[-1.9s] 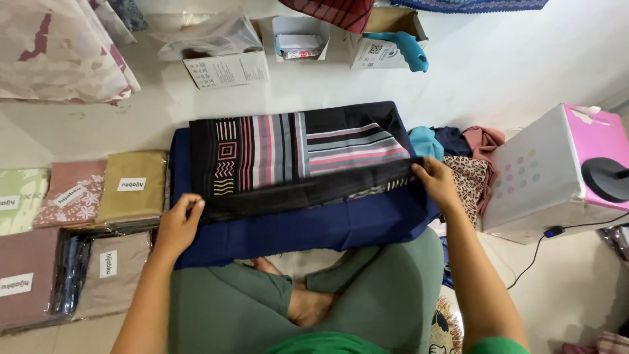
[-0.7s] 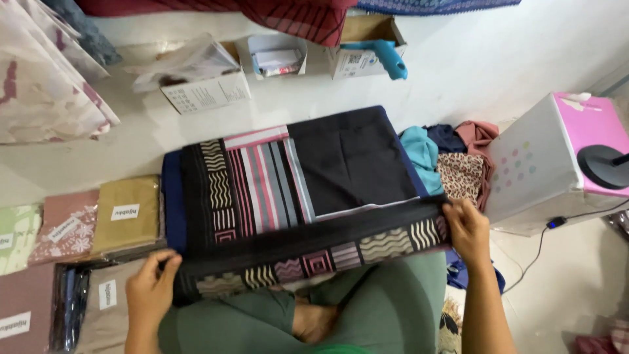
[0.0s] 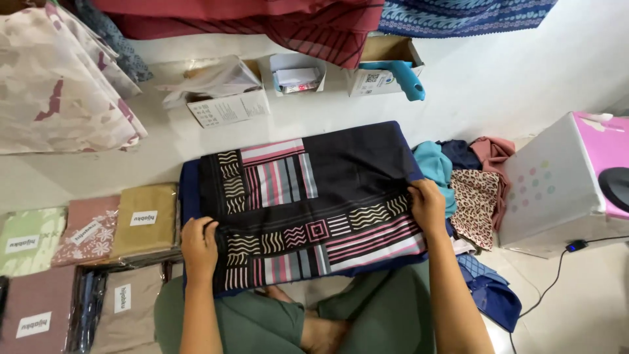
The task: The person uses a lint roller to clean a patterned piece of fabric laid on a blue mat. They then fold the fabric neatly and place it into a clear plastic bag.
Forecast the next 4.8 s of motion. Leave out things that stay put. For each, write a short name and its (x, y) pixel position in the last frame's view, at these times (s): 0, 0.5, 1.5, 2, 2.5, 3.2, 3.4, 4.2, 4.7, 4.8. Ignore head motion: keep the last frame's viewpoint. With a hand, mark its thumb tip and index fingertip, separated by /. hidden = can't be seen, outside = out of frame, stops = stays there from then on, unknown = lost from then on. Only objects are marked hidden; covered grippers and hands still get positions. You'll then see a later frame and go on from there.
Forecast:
black patterned striped scarf: (310, 208) (316, 208) (313, 203) (303, 207) (309, 208) (309, 204) (310, 203) (307, 208) (323, 241) (328, 248)
left hand: (216, 221)/(210, 221) (191, 218)/(189, 215) (188, 191)/(187, 190) (205, 165)/(199, 170) (203, 168)/(197, 170) (202, 171)/(198, 169) (204, 170)/(195, 163) (176, 180)/(172, 179) (81, 221)/(79, 219) (67, 217)/(67, 218)
right hand: (410, 186)/(410, 186) (433, 182)/(433, 179) (435, 157)/(435, 159) (391, 133)/(390, 133) (391, 134)/(392, 136) (391, 134)/(393, 134) (392, 134)/(395, 132) (425, 142)/(428, 137) (558, 148)/(579, 136) (583, 147)/(607, 133)

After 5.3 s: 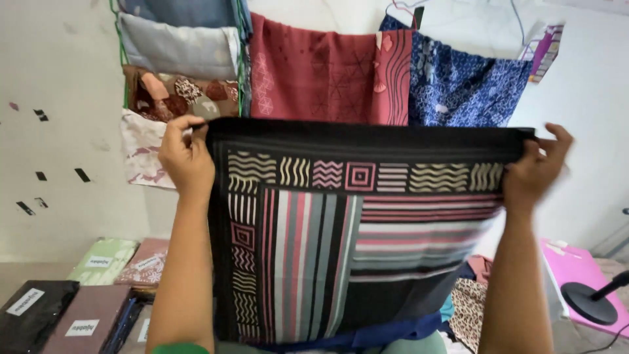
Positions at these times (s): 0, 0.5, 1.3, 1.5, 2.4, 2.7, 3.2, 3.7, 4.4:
black patterned striped scarf: (356, 231) (337, 206) (330, 220) (325, 225) stops
left hand: (198, 124)/(199, 122) (230, 111)/(232, 114) (248, 136)/(241, 132) (238, 135)/(226, 136) (223, 255)/(208, 267) (221, 261)/(210, 259) (216, 260)/(205, 252) stops
right hand: (535, 147)/(544, 128) (471, 143)/(480, 132) (419, 146)/(427, 138) (430, 150)/(438, 149) (416, 259)/(416, 263) (407, 254)/(419, 261) (404, 256)/(404, 241) (421, 263)/(434, 254) (436, 262)/(439, 274)

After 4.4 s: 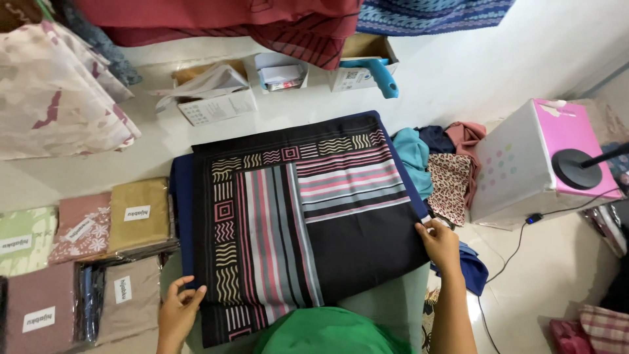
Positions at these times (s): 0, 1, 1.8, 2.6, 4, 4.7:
blue lint roller: (378, 72) (378, 72) (316, 177) (259, 207) (288, 139) (338, 171)
left hand: (202, 286)/(193, 280) (242, 232)/(228, 210) stops
right hand: (417, 225)/(423, 235) (413, 164)/(411, 158) (333, 209)/(330, 185) (271, 230)/(264, 212) (291, 157)/(291, 142) (345, 195)/(344, 177)

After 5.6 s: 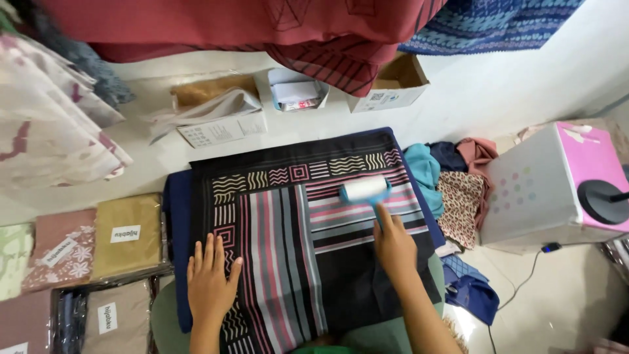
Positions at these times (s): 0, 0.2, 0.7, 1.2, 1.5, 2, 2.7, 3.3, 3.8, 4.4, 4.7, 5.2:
black patterned striped scarf: (313, 244) (313, 244) (313, 244) (313, 244) (313, 244) (313, 244) (313, 244) (313, 244) (314, 242) (317, 249) (316, 249) (319, 275)
blue lint roller: (370, 198) (354, 152) (398, 246) (375, 141) (398, 210) (396, 166) (421, 111) (418, 101) stops
left hand: (241, 260)/(219, 236) (240, 261)/(218, 237) (238, 261)/(217, 237) (238, 261)/(217, 238) (235, 263)/(215, 239) (236, 261)/(215, 237) (235, 257)/(213, 237) (215, 230)/(206, 220) (200, 175)/(185, 176) (197, 173)/(189, 176) (184, 194)/(175, 193) (202, 308)/(197, 305)
right hand: (375, 225)/(377, 205) (357, 172)/(358, 155) (406, 283)/(410, 255) (380, 161)/(381, 144) (406, 242)/(409, 220) (402, 189)/(407, 171) (447, 148)/(450, 122) (454, 106)/(437, 101) (386, 140)/(394, 134) (393, 140)/(397, 139) (419, 150)/(427, 138) (439, 245)/(431, 243)

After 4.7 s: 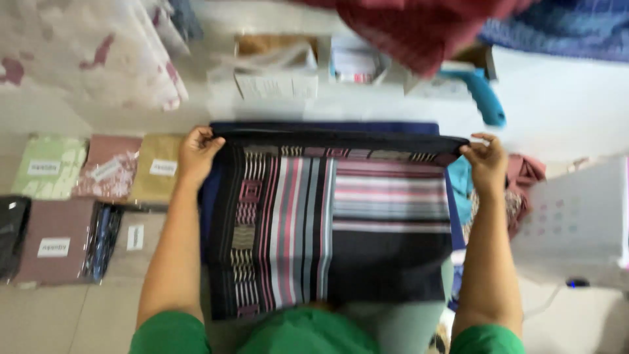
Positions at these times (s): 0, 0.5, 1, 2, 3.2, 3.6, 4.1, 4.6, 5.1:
black patterned striped scarf: (332, 221) (329, 249) (327, 252) (330, 254) (334, 190) stops
blue lint roller: (476, 88) (476, 88) (476, 88) (476, 88) (476, 88) (476, 88) (476, 88) (476, 88) (405, 138)
left hand: (221, 138)/(213, 136) (217, 246)/(213, 242) (206, 249)/(209, 244) (220, 186)/(218, 183) (306, 146)/(294, 124) (268, 146)/(259, 128) (272, 202)/(259, 179) (271, 200)/(259, 178) (252, 171)/(249, 159)
right hand: (462, 147)/(474, 136) (456, 248)/(449, 243) (453, 256)/(445, 260) (469, 205)/(467, 204) (338, 149)/(346, 128) (420, 153)/(434, 136) (429, 212)/(444, 195) (481, 82)/(514, 56) (404, 183)/(419, 178)

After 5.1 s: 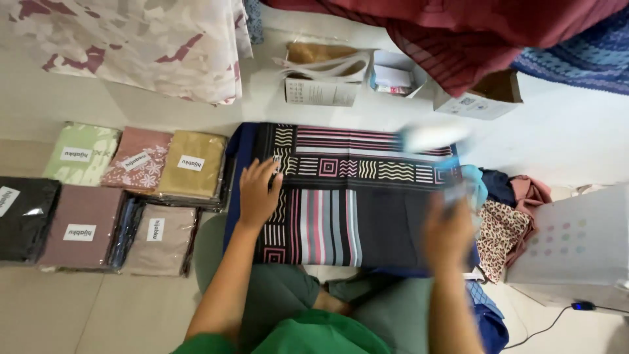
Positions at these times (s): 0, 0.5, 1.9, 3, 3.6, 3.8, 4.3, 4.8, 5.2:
blue lint roller: (439, 152) (305, 144) (370, 146) (429, 185) (442, 191) (447, 183) (448, 174) (478, 179) (501, 125)
left hand: (283, 174)/(279, 162) (280, 152)/(276, 136) (283, 151)/(277, 135) (280, 152)/(273, 136) (279, 151)/(272, 136) (279, 151)/(272, 136) (278, 150)/(270, 135) (260, 144)/(249, 122) (266, 187)/(268, 165)
right hand: (436, 194)/(451, 190) (308, 166)/(308, 148) (368, 168)/(374, 151) (425, 211)/(432, 192) (440, 217)/(447, 199) (446, 206)/(452, 189) (449, 195)/(455, 179) (478, 212)/(482, 193) (495, 169)/(510, 149)

